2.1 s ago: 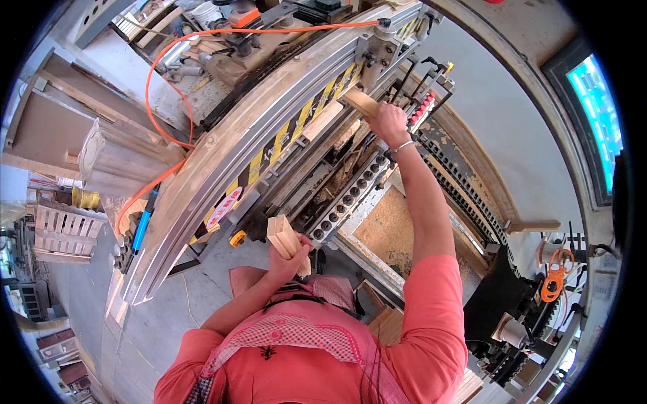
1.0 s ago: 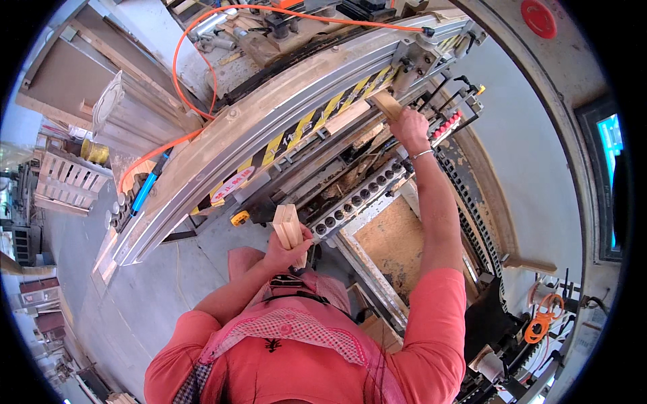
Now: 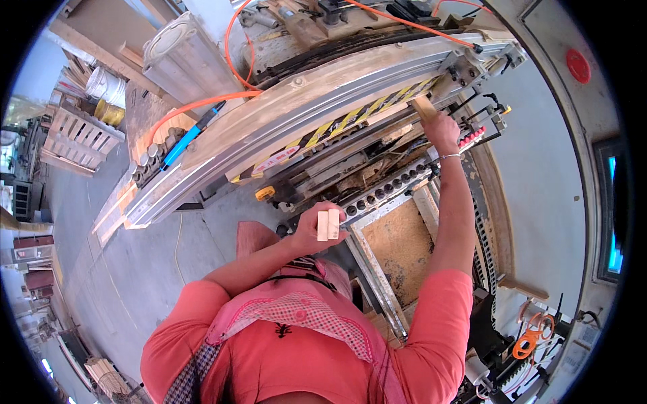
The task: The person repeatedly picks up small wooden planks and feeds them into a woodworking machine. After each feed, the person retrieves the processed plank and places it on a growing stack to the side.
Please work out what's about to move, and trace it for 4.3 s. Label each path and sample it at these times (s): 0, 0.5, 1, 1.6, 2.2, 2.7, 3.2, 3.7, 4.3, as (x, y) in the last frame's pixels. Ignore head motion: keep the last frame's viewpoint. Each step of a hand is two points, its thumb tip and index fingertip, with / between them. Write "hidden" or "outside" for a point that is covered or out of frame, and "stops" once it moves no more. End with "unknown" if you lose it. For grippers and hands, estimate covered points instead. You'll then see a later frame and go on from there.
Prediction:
pair of small wooden planks: (328, 225) (334, 221) (329, 225) (330, 217) (330, 215) (317, 230) (309, 223) (318, 227) (333, 232)
left hand: (343, 235)/(338, 210) (343, 243)/(349, 214) (326, 239)/(331, 218) (325, 230)/(325, 208) (333, 227)/(330, 206) (326, 229)/(327, 220) (317, 234)/(321, 228) (321, 243)/(323, 223) (335, 242)/(338, 240)

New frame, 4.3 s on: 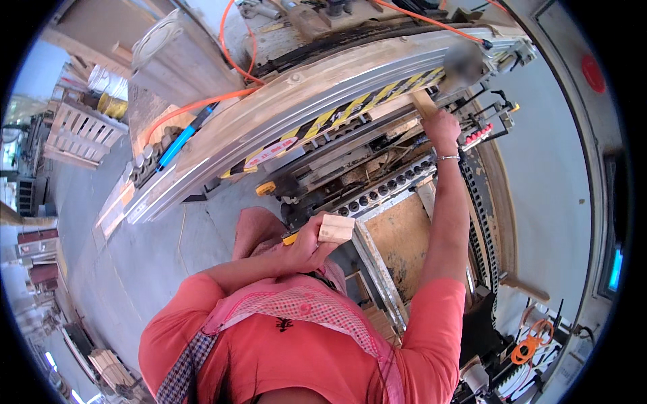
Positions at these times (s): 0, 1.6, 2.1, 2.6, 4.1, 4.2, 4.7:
pair of small wooden planks: (334, 230) (149, 163) (171, 166) hidden hidden hidden hidden
small wooden plank: (428, 107) (431, 122) stops
left hand: (336, 241)/(339, 239) (142, 154)/(149, 155) (169, 159)/(171, 164) (173, 161)/(175, 160) (202, 213)/(203, 202) (204, 212)/(206, 202) (210, 209)/(214, 198)
right hand: (424, 120)/(437, 119) (436, 187)/(452, 181) (403, 271)/(411, 273) (387, 305)/(393, 306) (368, 388)/(364, 388) (370, 389)/(366, 384) (373, 381)/(371, 389)

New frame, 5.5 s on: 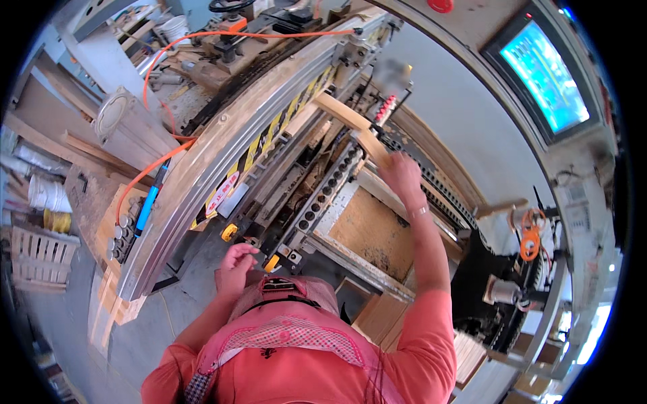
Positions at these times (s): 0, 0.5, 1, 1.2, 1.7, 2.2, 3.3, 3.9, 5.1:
small wooden plank: (342, 111) (340, 109) (313, 208) (291, 224) (284, 228) (284, 228) (285, 228) (284, 229) (266, 240)
small wooden plank: (376, 151) (345, 107) (325, 184) (347, 125) (336, 114) (340, 111) (334, 111) (336, 111) (345, 108)
left hand: (249, 257)/(249, 249) (276, 244)/(274, 234) (324, 219)/(319, 205) (303, 233)/(296, 218) (296, 239)/(289, 224) (297, 240)/(290, 224) (296, 239)/(289, 225) (296, 240)/(288, 224) (289, 241)/(278, 224)
right hand: (383, 169)/(393, 163) (357, 124)/(364, 116) (343, 202)/(345, 189) (357, 144)/(363, 131) (342, 127)/(351, 119) (345, 124)/(355, 116) (342, 123)/(351, 118) (342, 121)/(349, 116) (344, 116)/(353, 110)

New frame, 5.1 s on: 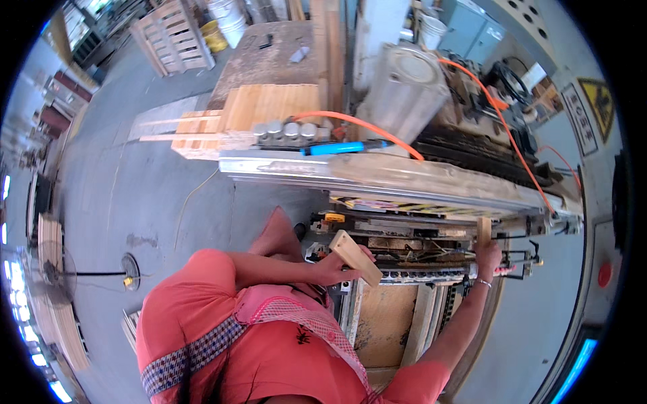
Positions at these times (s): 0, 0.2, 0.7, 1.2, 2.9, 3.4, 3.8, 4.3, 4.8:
small wooden plank: (356, 259) (315, 230) (221, 113) (234, 114) hidden hidden hidden hidden hidden
small wooden plank: (484, 238) (487, 240) (490, 245) (490, 256) (484, 234) stops
left hand: (361, 274)/(370, 256) (315, 240)/(320, 225) (219, 108)/(221, 109) (231, 108)/(231, 111) (368, 271)/(376, 269) (367, 271)/(376, 269) (367, 270)/(375, 270) (366, 270)/(375, 269) (367, 274)/(375, 275)

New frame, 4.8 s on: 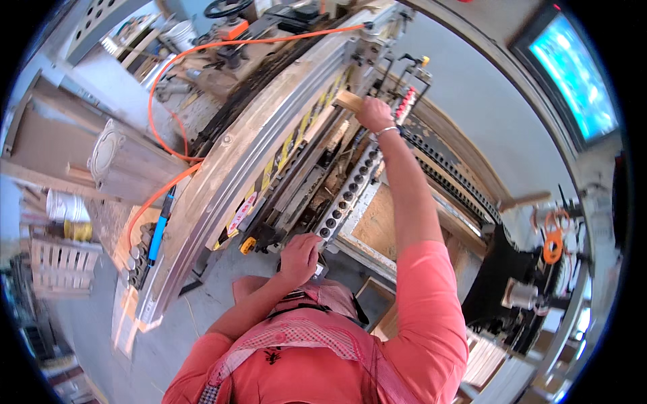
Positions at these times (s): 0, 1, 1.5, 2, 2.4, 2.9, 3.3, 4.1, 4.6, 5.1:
small wooden plank: (356, 104) (362, 108) (362, 108) (362, 108) (362, 108) (354, 108) (360, 133) (321, 239) stops
small wooden plank: hidden (440, 346) (431, 341) (403, 259) (380, 118) (359, 104) (365, 128) (358, 106) stops
left hand: (315, 246)/(319, 240) (323, 246)/(327, 244) (322, 246)/(326, 244) (326, 251)/(328, 248) (322, 252)/(325, 250) (320, 255)/(325, 252) (336, 208)/(328, 190) (330, 243)/(329, 230) stops
right hand: (359, 113)/(366, 104) (437, 347)/(440, 358) (428, 344)/(430, 349) (400, 272)/(397, 262) (388, 132)/(397, 126) (367, 119)/(376, 112) (378, 149)/(382, 135) (365, 122)/(374, 113) (361, 119)/(371, 113) (358, 115)/(367, 108)

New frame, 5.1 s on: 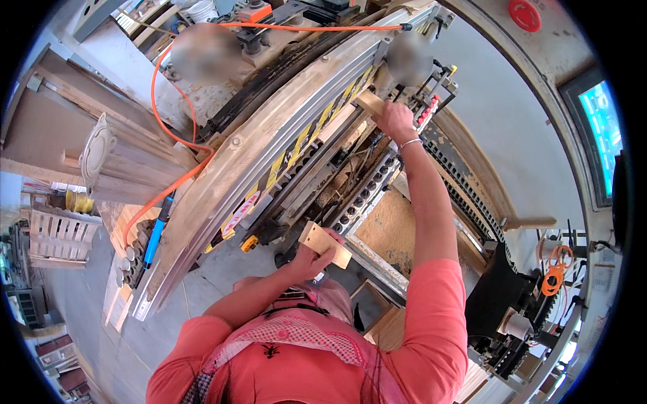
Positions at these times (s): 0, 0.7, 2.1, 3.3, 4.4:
small wooden plank: (326, 245) (327, 243) (263, 274) (145, 253) hidden
left hand: (332, 250)/(336, 238) (328, 243)/(334, 236) (275, 272)/(276, 265) (145, 262)/(146, 261) (269, 269)/(267, 258)
right hand: (377, 117)/(387, 111) (372, 117)/(384, 113) (377, 111)/(393, 105) (402, 111)/(404, 104) (370, 124)/(383, 115)

